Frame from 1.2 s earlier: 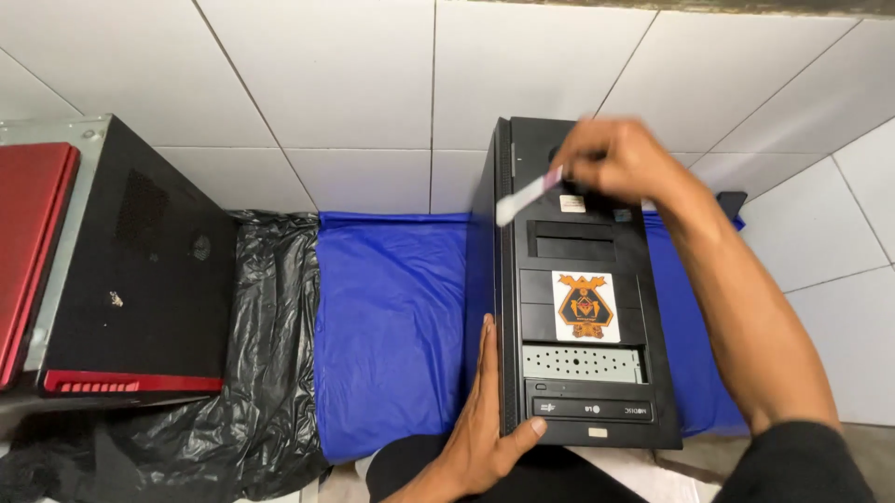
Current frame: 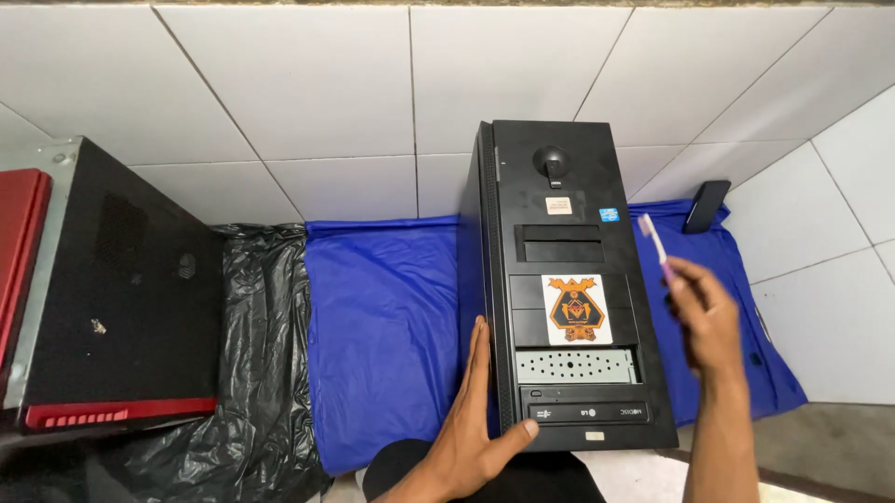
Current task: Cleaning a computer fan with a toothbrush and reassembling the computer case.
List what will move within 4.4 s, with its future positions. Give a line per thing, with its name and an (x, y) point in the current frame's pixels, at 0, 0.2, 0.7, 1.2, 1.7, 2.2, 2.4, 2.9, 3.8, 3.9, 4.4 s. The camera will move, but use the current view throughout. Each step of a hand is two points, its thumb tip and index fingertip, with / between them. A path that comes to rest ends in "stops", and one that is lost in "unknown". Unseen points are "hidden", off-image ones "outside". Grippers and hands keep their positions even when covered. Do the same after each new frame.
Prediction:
black computer case: (562, 284) (561, 288) (426, 291) (376, 314) (365, 326) stops
pink and white toothbrush: (660, 254) (648, 288) (506, 303) (505, 313) (489, 307) (485, 305) (457, 347) (441, 358) (425, 280) (429, 275) (430, 273)
left hand: (532, 424)/(486, 328) (530, 393)/(471, 321) (348, 399)/(350, 334) (234, 376)/(252, 372) (229, 363)/(245, 369) (228, 358)/(239, 365) (281, 349)/(249, 321) (399, 373)/(374, 332) stops
right hand: (671, 287)/(670, 265) (659, 320)/(635, 300) (507, 337)/(503, 303) (488, 331)/(503, 331) (464, 324)/(475, 332) (477, 330)/(487, 320) (480, 363)/(464, 346) (466, 366)/(448, 358) (443, 290)/(429, 282) (449, 281)/(437, 273) (453, 278)/(442, 271)

